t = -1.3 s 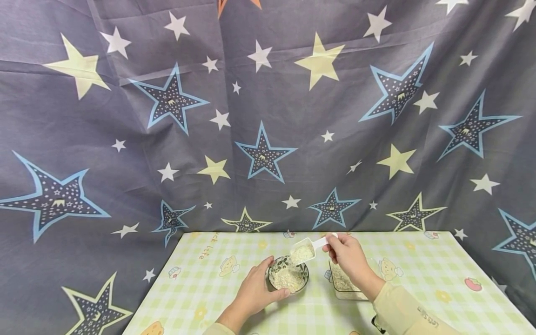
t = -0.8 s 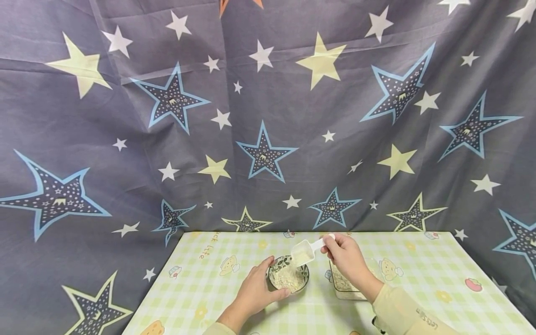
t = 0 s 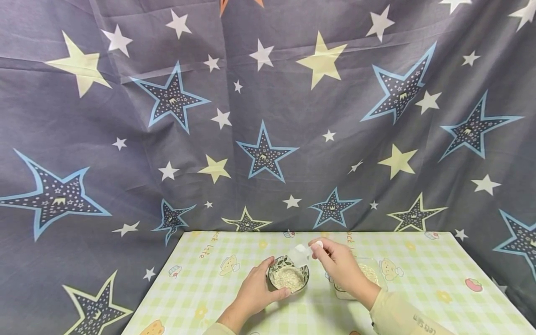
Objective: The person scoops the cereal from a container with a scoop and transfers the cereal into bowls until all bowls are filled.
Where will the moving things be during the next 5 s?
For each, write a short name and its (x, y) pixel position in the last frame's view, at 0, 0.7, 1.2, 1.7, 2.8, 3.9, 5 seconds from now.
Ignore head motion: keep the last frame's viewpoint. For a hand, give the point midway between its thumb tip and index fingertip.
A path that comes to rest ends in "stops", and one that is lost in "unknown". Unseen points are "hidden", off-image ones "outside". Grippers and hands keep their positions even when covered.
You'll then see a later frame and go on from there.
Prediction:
white plastic scoop: (303, 253) (297, 265) (298, 264) (327, 252) (381, 257) (372, 264) (372, 270)
left hand: (275, 272) (275, 271) (275, 271) (276, 271) (325, 269) (332, 270) (330, 268)
right hand: (304, 245) (294, 270) (296, 269) (336, 244) (392, 250) (370, 258) (382, 265)

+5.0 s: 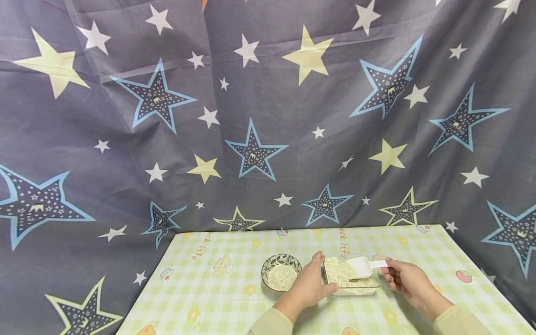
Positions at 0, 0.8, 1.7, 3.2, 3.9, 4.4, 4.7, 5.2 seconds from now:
white plastic scoop: (364, 266) (363, 252) (325, 242) (297, 252) (295, 253) (295, 253) (295, 255) (292, 257)
left hand: (323, 266) (325, 268) (269, 271) stops
right hand: (374, 261) (381, 255) (341, 239) (309, 240) (305, 240) (304, 239) (303, 239) (292, 251)

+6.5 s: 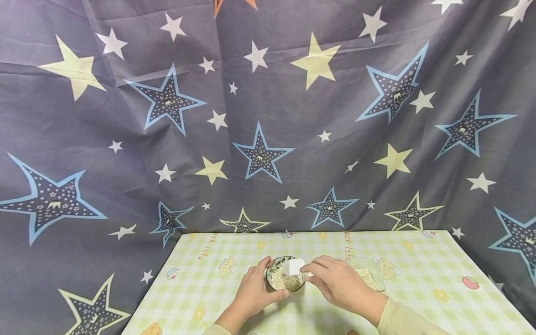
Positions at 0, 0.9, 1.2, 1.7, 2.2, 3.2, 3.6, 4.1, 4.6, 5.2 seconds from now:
white plastic scoop: (297, 267) (361, 254) (369, 260) (367, 272) (366, 275) (364, 274) (365, 271) (365, 272) (373, 259) (342, 249)
left hand: (272, 272) (284, 266) (303, 268) (330, 272) (329, 268) (327, 267) (327, 268) (327, 267) (300, 260) (274, 269)
right hand: (295, 272) (369, 244) (379, 249) (376, 259) (376, 267) (376, 270) (375, 267) (377, 270) (390, 266) (359, 249)

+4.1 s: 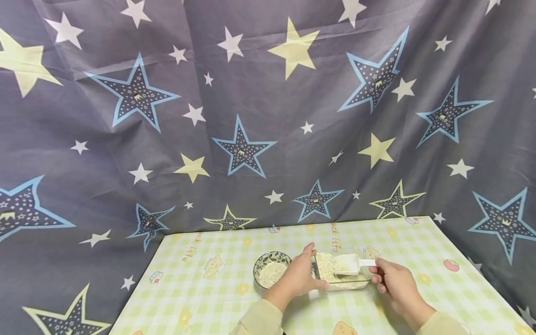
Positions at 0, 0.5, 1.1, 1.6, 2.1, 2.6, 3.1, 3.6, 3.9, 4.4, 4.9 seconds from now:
white plastic scoop: (352, 264) (359, 251) (328, 243) (304, 243) (294, 244) (293, 243) (291, 244) (290, 243) (288, 240) (281, 256) (282, 258)
left hand: (314, 261) (287, 256) (260, 266) stops
right hand: (363, 261) (376, 257) (345, 242) (320, 236) (307, 234) (305, 235) (302, 235) (296, 235) (288, 241) (282, 262) (283, 266)

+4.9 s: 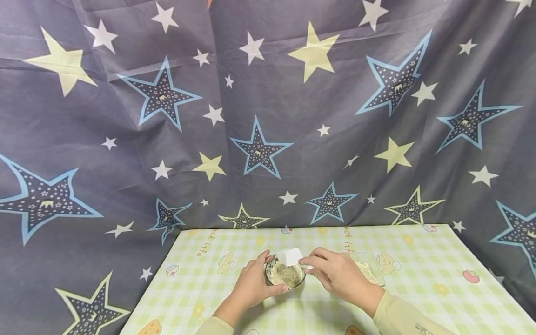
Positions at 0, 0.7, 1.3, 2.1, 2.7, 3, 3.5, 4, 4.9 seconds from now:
white plastic scoop: (295, 258) (299, 253) (356, 239) (374, 255) (369, 262) (372, 264) (370, 269) (366, 271) (372, 255)
left hand: (271, 266) (271, 267) (271, 266) (307, 264) (332, 263) stops
right hand: (295, 265) (302, 256) (356, 237) (376, 249) (367, 260) (369, 253) (377, 257) (376, 263) (390, 259)

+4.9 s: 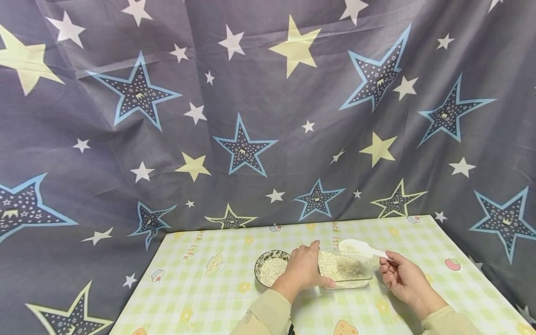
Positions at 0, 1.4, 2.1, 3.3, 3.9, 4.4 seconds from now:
white plastic scoop: (359, 249) (322, 238) (302, 242) (294, 245) stops
left hand: (319, 260) (260, 265) stops
right hand: (376, 252) (338, 236) (318, 235) (306, 233) (302, 234) (299, 233)

